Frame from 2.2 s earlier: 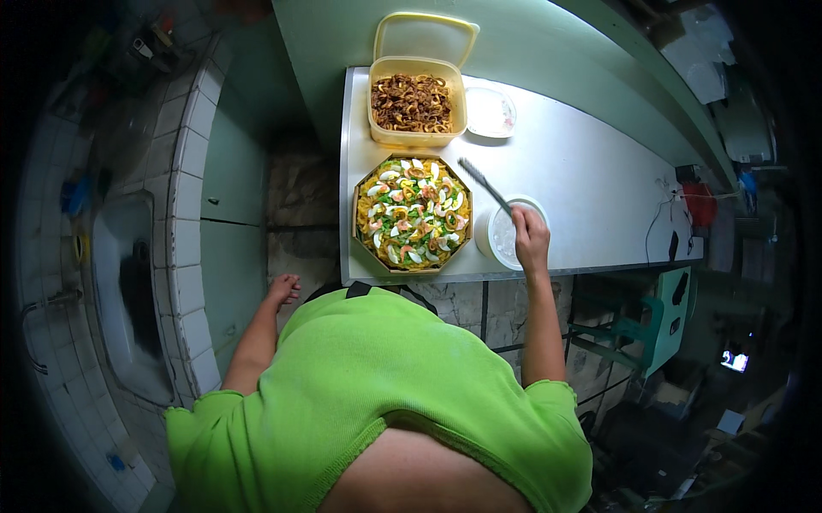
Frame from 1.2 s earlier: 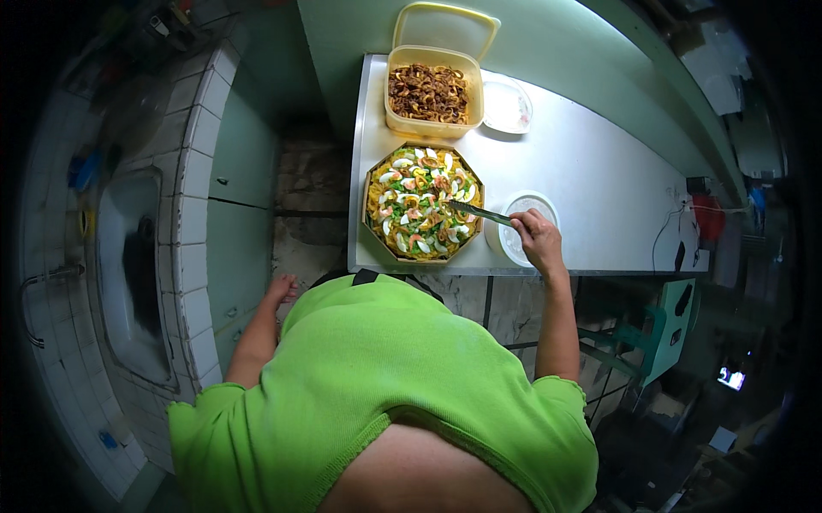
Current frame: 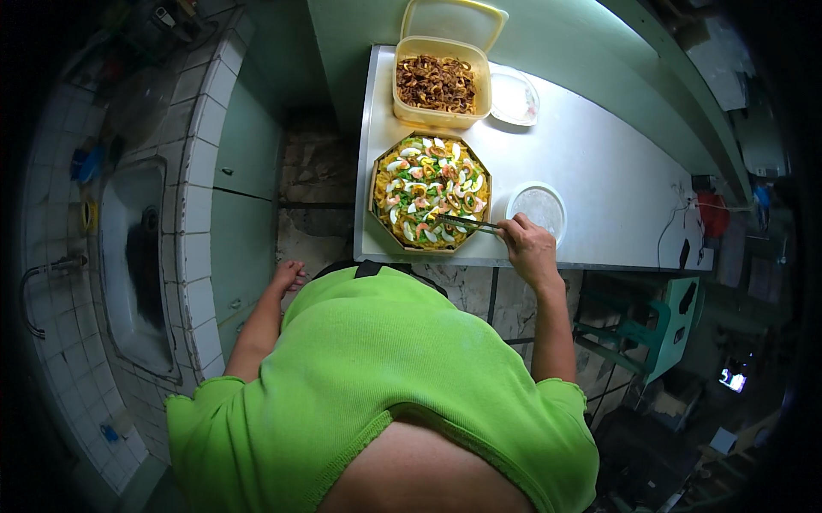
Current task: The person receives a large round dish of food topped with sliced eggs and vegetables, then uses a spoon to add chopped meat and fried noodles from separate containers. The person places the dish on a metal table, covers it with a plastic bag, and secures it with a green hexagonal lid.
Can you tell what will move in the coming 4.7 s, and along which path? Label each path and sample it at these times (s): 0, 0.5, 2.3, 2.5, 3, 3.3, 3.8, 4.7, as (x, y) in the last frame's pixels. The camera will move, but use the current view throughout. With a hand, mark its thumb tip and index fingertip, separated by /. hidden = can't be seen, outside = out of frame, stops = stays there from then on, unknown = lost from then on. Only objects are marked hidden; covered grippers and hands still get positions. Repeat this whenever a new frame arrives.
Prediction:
metal tongs: (473, 224) (472, 205) (481, 82) (508, 170) (514, 204) (513, 208) (502, 191) (504, 203)
left hand: (302, 263)/(302, 265) (301, 260)/(301, 262) (295, 262)/(296, 264) (296, 266)/(296, 268) (312, 245)/(313, 247) (301, 259)/(301, 262) (303, 261)/(303, 263) (305, 254)/(305, 256)
right hand: (501, 230)/(504, 228) (496, 212)/(499, 209) (509, 94)/(509, 97) (540, 190)/(537, 187) (535, 224)/(537, 217) (537, 227)/(537, 222) (522, 205)/(522, 205) (526, 219)/(526, 218)

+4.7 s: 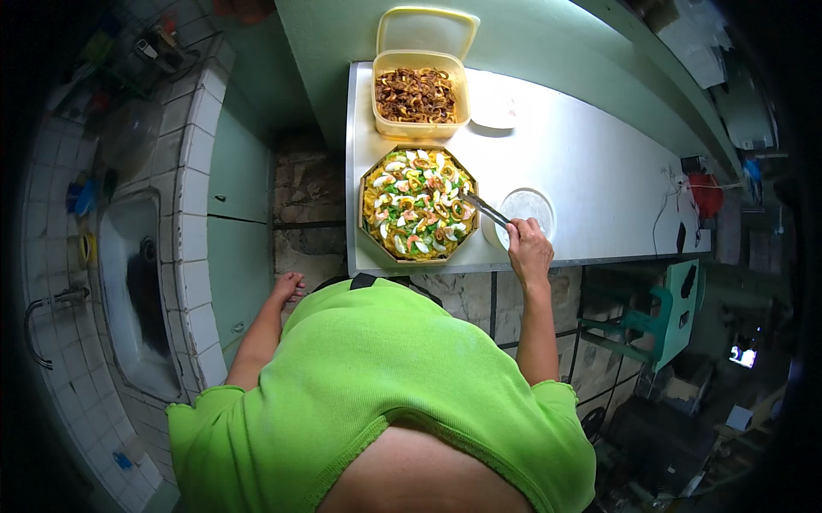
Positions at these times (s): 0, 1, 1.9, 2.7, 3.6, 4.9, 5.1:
metal tongs: (489, 210) (465, 196) (364, 144) (441, 82) (435, 83) (492, 246) (468, 249)
left hand: (301, 274)/(302, 276) (300, 279)/(301, 281) (300, 275)/(302, 277) (288, 284)/(290, 288) (286, 312)/(285, 314) (304, 215)/(297, 218) (380, 66)/(378, 61)
right hand: (513, 224)/(513, 223) (491, 211)/(493, 206) (398, 154)/(402, 152) (462, 85)/(467, 89) (450, 80)/(458, 81) (519, 266)/(517, 261) (497, 271)/(495, 266)

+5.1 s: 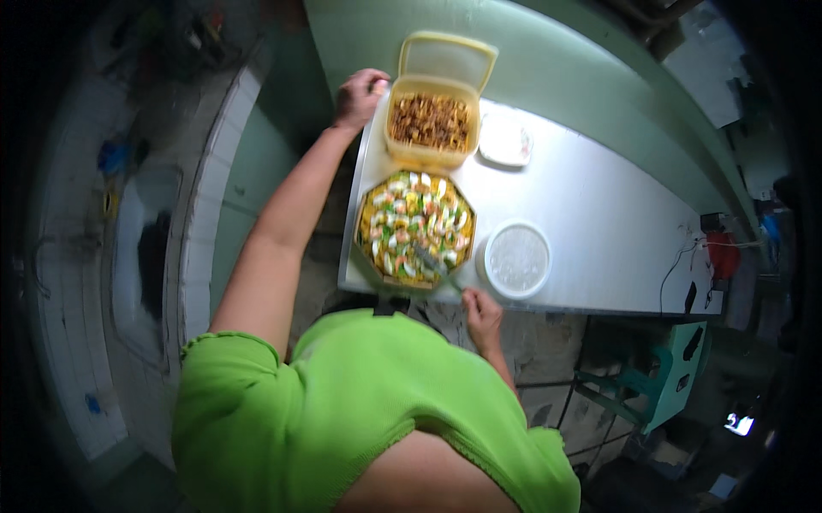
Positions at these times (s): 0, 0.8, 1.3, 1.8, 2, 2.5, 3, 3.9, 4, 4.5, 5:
metal tongs: (443, 271) (521, 229) (577, 205) (561, 190) (550, 193) (527, 163) (527, 178) (527, 178) (527, 178) hidden hidden
octagonal tray of noodles with sliced eggs: (415, 230) (415, 230) (415, 230) (415, 230) (415, 230) (415, 230) (416, 233) (423, 256) (413, 245) (368, 246) (220, 232)
translucent yellow-rimmed container lid: (447, 62) (437, 82) (445, 108) (446, 123) (446, 123) (446, 123) (446, 123) (446, 123) (446, 123) (446, 123) hidden
left hand: (379, 87)/(378, 82) (432, 92)/(431, 86) (450, 146)/(452, 141) (521, 149)/(527, 137) (510, 154)/(523, 133) (518, 161)/(533, 141) (347, 203)/(343, 196) (359, 248)/(359, 251) (354, 243)/(351, 245) (292, 248)/(305, 249) (162, 258)/(171, 253)
right hand: (468, 295)/(467, 291) (532, 262)/(531, 257) (592, 236)/(587, 231) (570, 223)/(572, 206) (561, 223)/(561, 205) (526, 178)/(539, 164) (475, 265)/(482, 247) (478, 253)/(463, 251) (473, 244)/(459, 243) (394, 224)/(388, 229) (216, 190)/(217, 196)

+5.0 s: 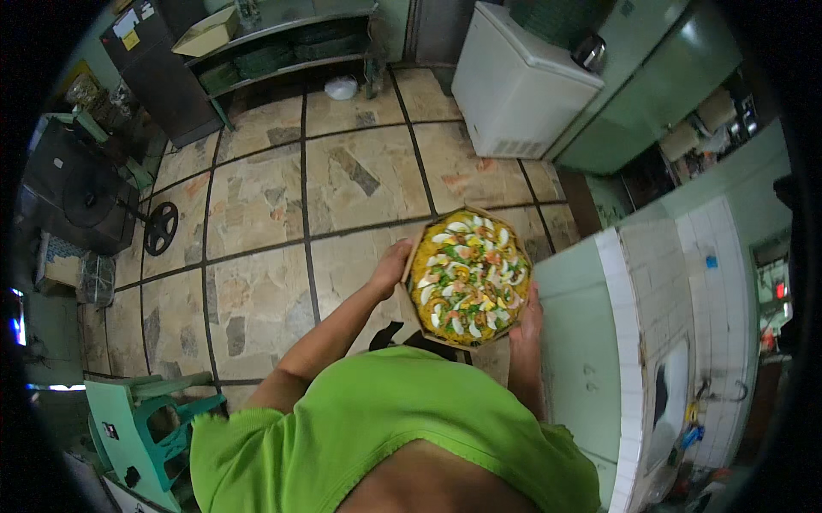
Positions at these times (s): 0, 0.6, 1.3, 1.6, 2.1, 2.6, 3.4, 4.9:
octagonal tray of noodles with sliced eggs: (467, 278) (328, 91) (296, 29) (310, 11) (303, 9) (312, 7) stops
left hand: (410, 242)/(417, 243) (277, 95)/(290, 90) (267, 30)/(274, 30) (282, 13)/(287, 12) (279, 10)/(282, 11) outside outside outside
right hand: (534, 285)/(519, 277) (366, 58)/(359, 65) (322, 9)/(319, 14) outside outside outside outside outside

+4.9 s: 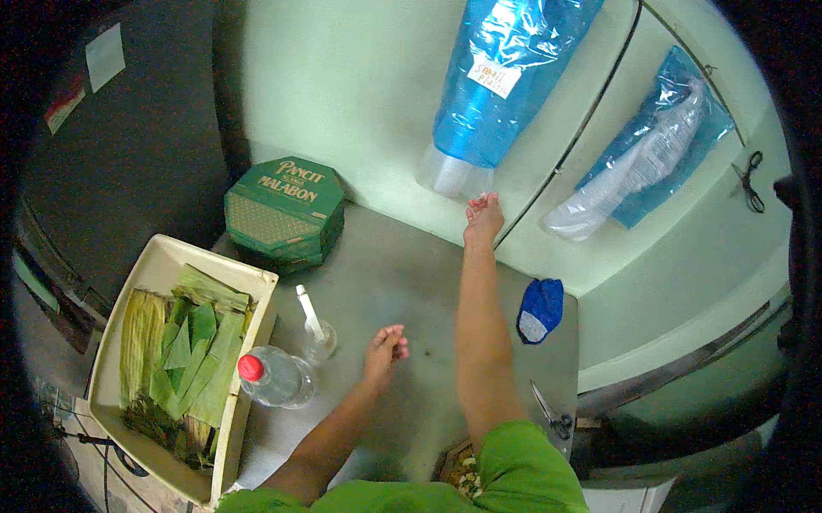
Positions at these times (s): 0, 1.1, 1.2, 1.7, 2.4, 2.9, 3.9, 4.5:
clear plastic sheet: (456, 177) (467, 201) (457, 205) (374, 297) outside outside outside (484, 493)
left hand: (398, 331)/(402, 329) (467, 170)/(479, 174) (461, 163)/(476, 168) (366, 396)/(366, 371) outside outside outside (445, 450)/(435, 447)
right hand: (492, 193)/(483, 192) (488, 193)/(490, 176) (477, 185)/(475, 173) (470, 265)/(487, 253) outside outside outside (573, 453)/(568, 452)

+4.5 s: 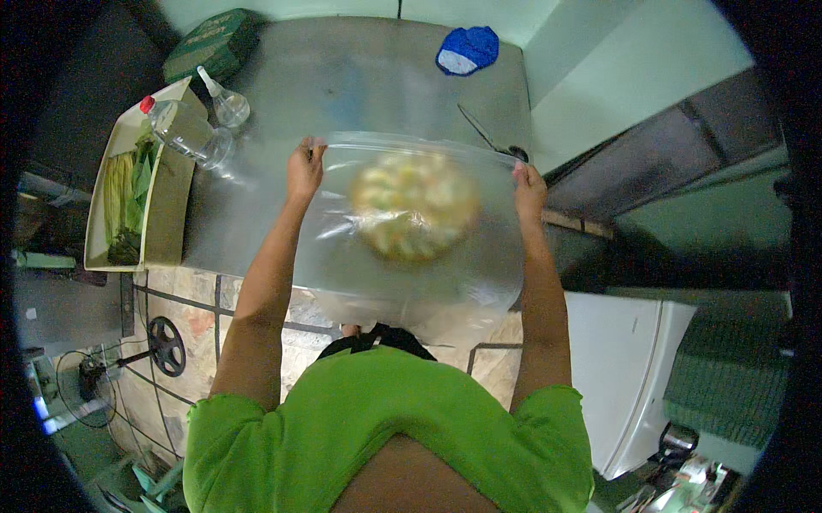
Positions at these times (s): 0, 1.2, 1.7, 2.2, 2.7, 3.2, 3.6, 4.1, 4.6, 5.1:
green Pancit Malabon box lid: hidden hidden (189, 267) (186, 269) (178, 265) (174, 272) (186, 338) (214, 334) (215, 328) (410, 187)
left hand: (322, 142)/(319, 146) (208, 294)/(217, 301) (190, 282)/(196, 283) (187, 267)/(193, 272) (183, 265)/(186, 270) (178, 289)/(182, 286) (195, 386)/(198, 374) (230, 379)/(238, 373) (168, 312)/(181, 284) (344, 144)/(350, 152)
right hand: (518, 166)/(516, 171) (330, 219)/(340, 181) (221, 301)/(220, 267) (221, 295)/(220, 268) (226, 289)/(220, 263) (221, 294)/(216, 268) (220, 364)/(220, 329) (252, 349)/(262, 324) (280, 378)/(242, 390) (491, 167)/(489, 172)

